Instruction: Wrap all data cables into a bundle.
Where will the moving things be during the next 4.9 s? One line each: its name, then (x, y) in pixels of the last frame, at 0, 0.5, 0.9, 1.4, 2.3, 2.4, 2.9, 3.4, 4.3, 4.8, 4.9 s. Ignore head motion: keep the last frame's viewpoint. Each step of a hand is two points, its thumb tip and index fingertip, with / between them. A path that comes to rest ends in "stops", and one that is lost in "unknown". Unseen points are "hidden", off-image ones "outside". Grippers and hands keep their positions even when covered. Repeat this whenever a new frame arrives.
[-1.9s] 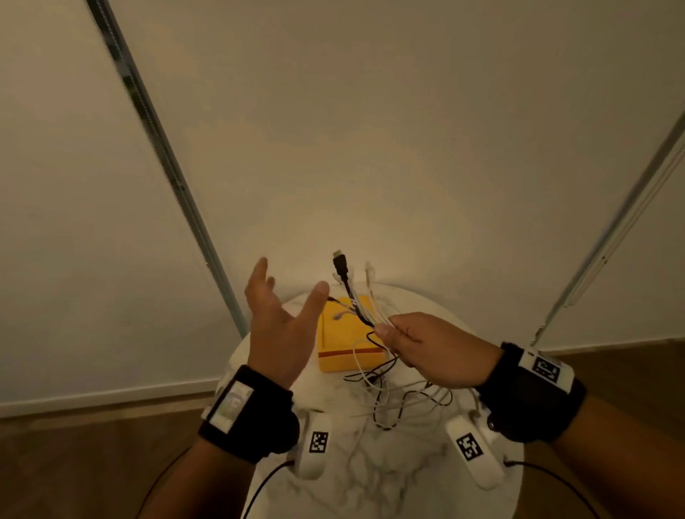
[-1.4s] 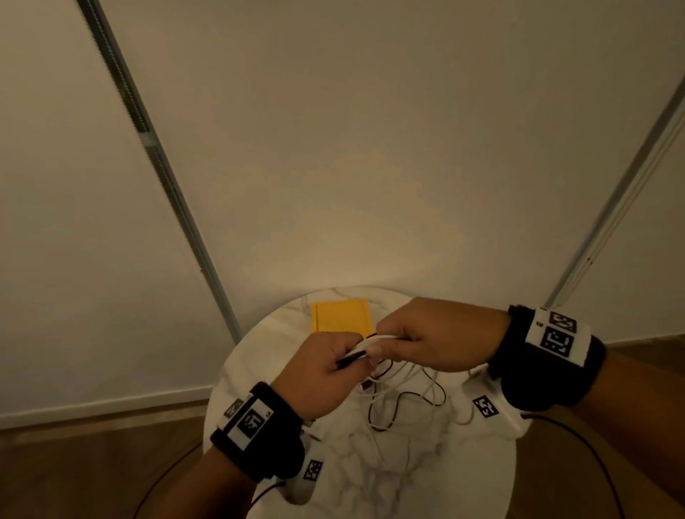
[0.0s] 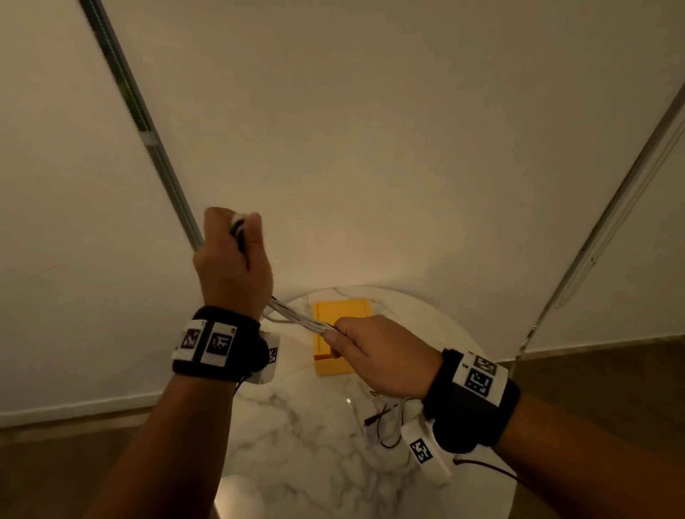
bundle of black and white cables: (294, 316) (327, 326) (320, 307) (266, 304) (317, 316) (312, 314) (293, 297) (262, 295) (317, 302) (300, 298) (302, 299)
left hand: (246, 213)/(245, 229) (353, 350)/(343, 346) (331, 287)/(345, 284) (215, 239)/(243, 262) (305, 274)/(334, 273) (312, 295)/(339, 282) (289, 265)/(299, 250) (244, 239)/(244, 249) (343, 324)/(329, 286) (303, 281)/(299, 272) (298, 280)/(296, 268)
right hand: (326, 333)/(337, 356) (328, 330)/(350, 338) (336, 277)/(355, 260) (330, 334)/(351, 345) (315, 283)/(329, 287) (318, 271)/(338, 278) (336, 282)/(351, 288) (322, 342)/(347, 356) (328, 309)/(338, 301) (320, 270)/(326, 276) (311, 280)/(318, 284)

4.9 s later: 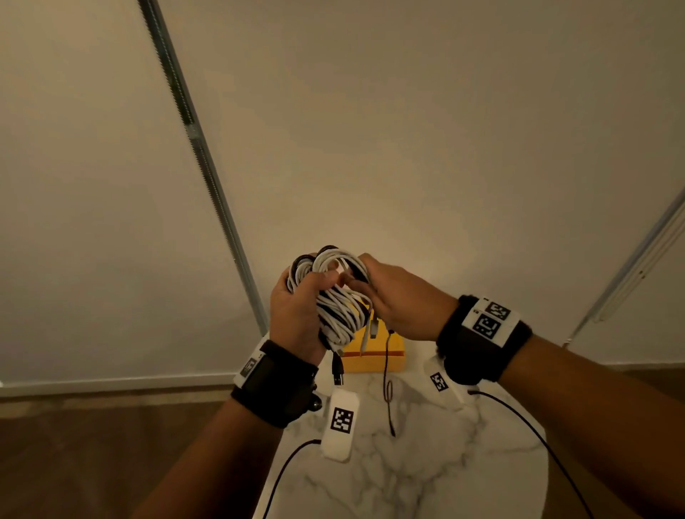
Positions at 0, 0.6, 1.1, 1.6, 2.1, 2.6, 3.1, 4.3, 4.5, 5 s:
bundle of black and white cables: (337, 297) (293, 294) (293, 271) (329, 306) (295, 292) (315, 298) (309, 294) (327, 303) (324, 300) (332, 311)
left hand: (334, 278)/(333, 266) (288, 263)/(285, 259) (318, 256)/(293, 242) (334, 264)/(331, 258) (292, 260)/(282, 248) (320, 267)/(310, 251) (311, 262)/(303, 260) (332, 275)/(314, 265) (323, 268)/(304, 265) (333, 275)/(317, 263)
right hand: (348, 279)/(354, 283) (323, 322)/(327, 321) (345, 325)/(350, 325) (346, 270)/(352, 264) (365, 297)/(361, 304) (336, 291)/(325, 287) (336, 297)/(344, 288) (355, 272)/(338, 266) (355, 281)/(336, 296) (325, 357)/(330, 268)

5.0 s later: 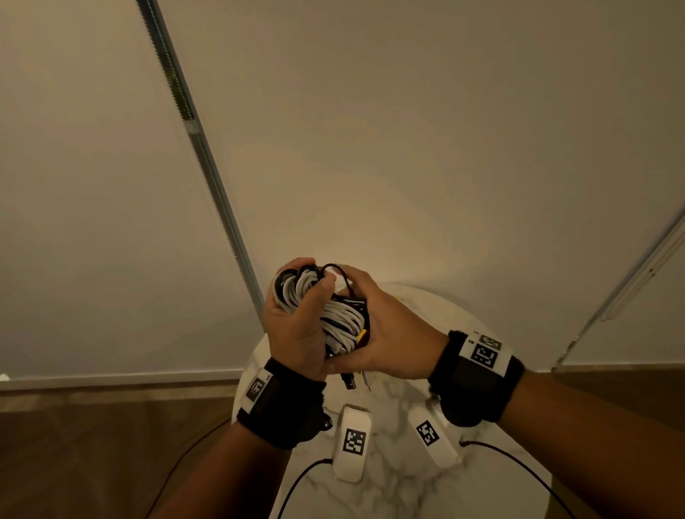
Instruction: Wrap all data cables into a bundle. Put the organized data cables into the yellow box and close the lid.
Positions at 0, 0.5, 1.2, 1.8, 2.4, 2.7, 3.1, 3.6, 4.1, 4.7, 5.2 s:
bundle of black and white cables: (330, 314) (356, 362) (406, 359) (386, 336) (415, 338) (412, 343) (406, 341) (404, 345) (396, 337) (366, 362) (372, 359)
yellow box with sliding drawer: (357, 349) (357, 349) (357, 349) (357, 349) (364, 289) (367, 292) (368, 301) (370, 307) (373, 317) (372, 320) (377, 331)
left hand: (331, 277)/(314, 264) (361, 342)/(351, 330) (415, 354)/(405, 343) (395, 326)/(389, 330) (361, 369)/(366, 361) (363, 364)/(365, 360) (368, 376)/(369, 364) (383, 373)/(383, 367) (372, 385)/(372, 376) (355, 394)/(355, 368) (365, 396)/(362, 366)
right hand: (322, 362)/(329, 269) (351, 406)/(336, 363) (397, 397)/(381, 379) (379, 375)/(368, 353) (412, 364)/(410, 354) (408, 370)/(406, 358) (404, 367)/(400, 352) (401, 371)/(400, 356) (396, 364)/(395, 350) (370, 376)/(373, 358) (357, 370)/(362, 356)

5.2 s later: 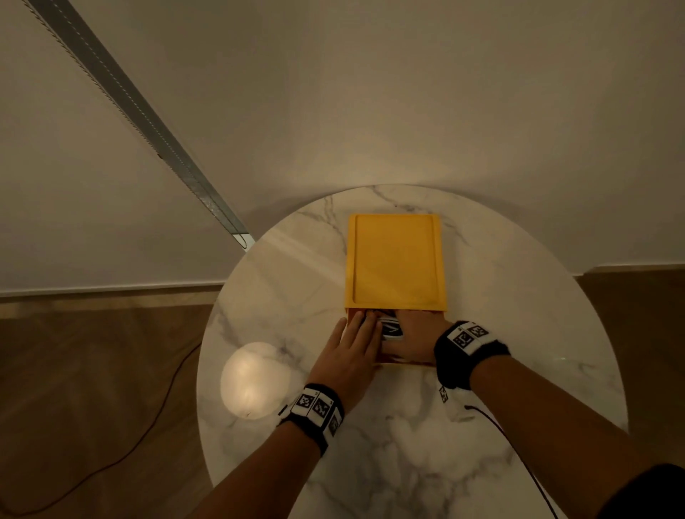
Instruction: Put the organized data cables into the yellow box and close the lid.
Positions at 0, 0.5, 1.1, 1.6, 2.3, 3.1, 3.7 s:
bundle of black and white cables: (390, 329) (399, 334) (401, 328) (398, 311) (398, 311) hidden hidden
yellow box with sliding drawer: (396, 278) (394, 277) (393, 275) (392, 269) (392, 266) (391, 261) (391, 259)
left hand: (376, 369)/(372, 327) (382, 362)/(377, 327) (382, 347)/(376, 312) (380, 326)/(375, 310) (381, 317)/(380, 306) (383, 314)/(388, 310) (378, 316)/(383, 311)
right hand: (365, 344)/(372, 310) (410, 356)/(415, 315) (416, 351)/(414, 308) (415, 329)/(411, 305) (415, 308)/(414, 307) (418, 302)/(418, 306) (419, 296)/(418, 305)

